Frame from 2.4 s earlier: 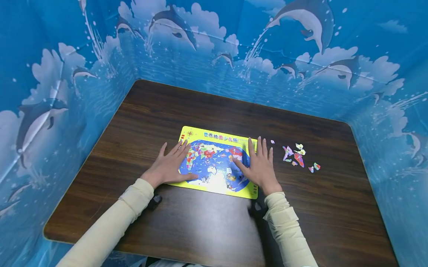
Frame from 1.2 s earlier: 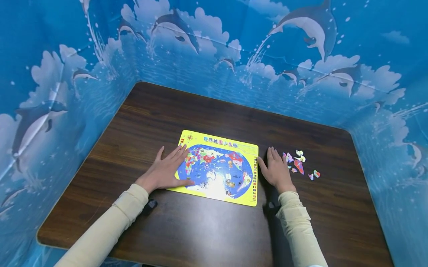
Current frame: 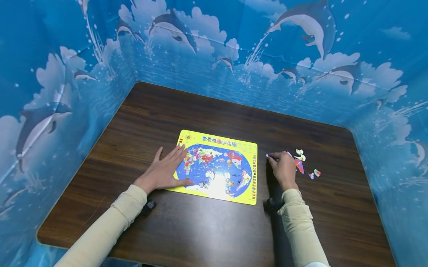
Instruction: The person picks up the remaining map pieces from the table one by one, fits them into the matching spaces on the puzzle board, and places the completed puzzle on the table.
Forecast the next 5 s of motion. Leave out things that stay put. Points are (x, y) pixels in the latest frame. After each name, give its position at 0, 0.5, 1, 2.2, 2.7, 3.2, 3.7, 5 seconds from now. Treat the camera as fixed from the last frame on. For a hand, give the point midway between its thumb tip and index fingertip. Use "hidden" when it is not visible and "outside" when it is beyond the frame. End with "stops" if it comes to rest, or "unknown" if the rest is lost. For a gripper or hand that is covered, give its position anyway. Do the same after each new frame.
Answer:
small pale pink map piece: (267, 156) (269, 154) (271, 152) (260, 161) (253, 156) (239, 157) (229, 157) (228, 155)
right hand: (264, 156) (265, 155) (266, 153) (255, 160) (249, 155) (239, 155) (230, 157) (227, 155)

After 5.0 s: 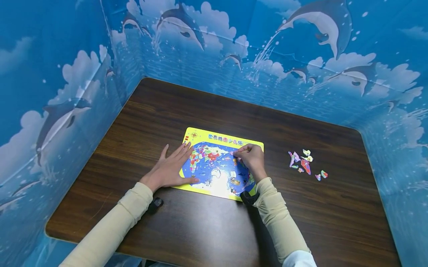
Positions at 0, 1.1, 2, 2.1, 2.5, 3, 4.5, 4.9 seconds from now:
large red map piece: (306, 166) (306, 166) (306, 166) (305, 165) (305, 164) (306, 164) (310, 155) (301, 156)
right hand: (232, 153) (234, 151) (299, 165) (303, 165) (301, 165) (302, 166) (306, 155) (301, 158)

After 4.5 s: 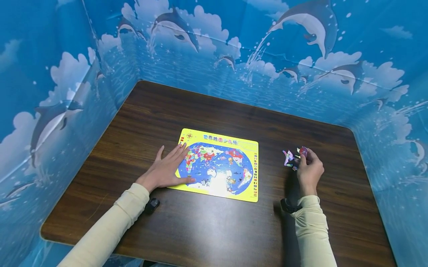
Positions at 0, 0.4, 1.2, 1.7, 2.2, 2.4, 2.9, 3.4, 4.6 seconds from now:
large red map piece: (304, 152) (295, 153) (247, 153) (237, 153) (235, 154) stops
right hand: (300, 152) (295, 155) (249, 152) (239, 153) (236, 154) (235, 154) (232, 154) stops

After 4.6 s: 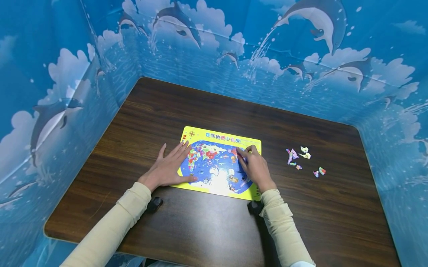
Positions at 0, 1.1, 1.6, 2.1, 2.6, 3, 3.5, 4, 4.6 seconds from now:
right hand: (232, 153) (236, 154) (238, 156) (244, 153) (244, 155) (241, 155) (240, 154) (239, 154) (231, 151)

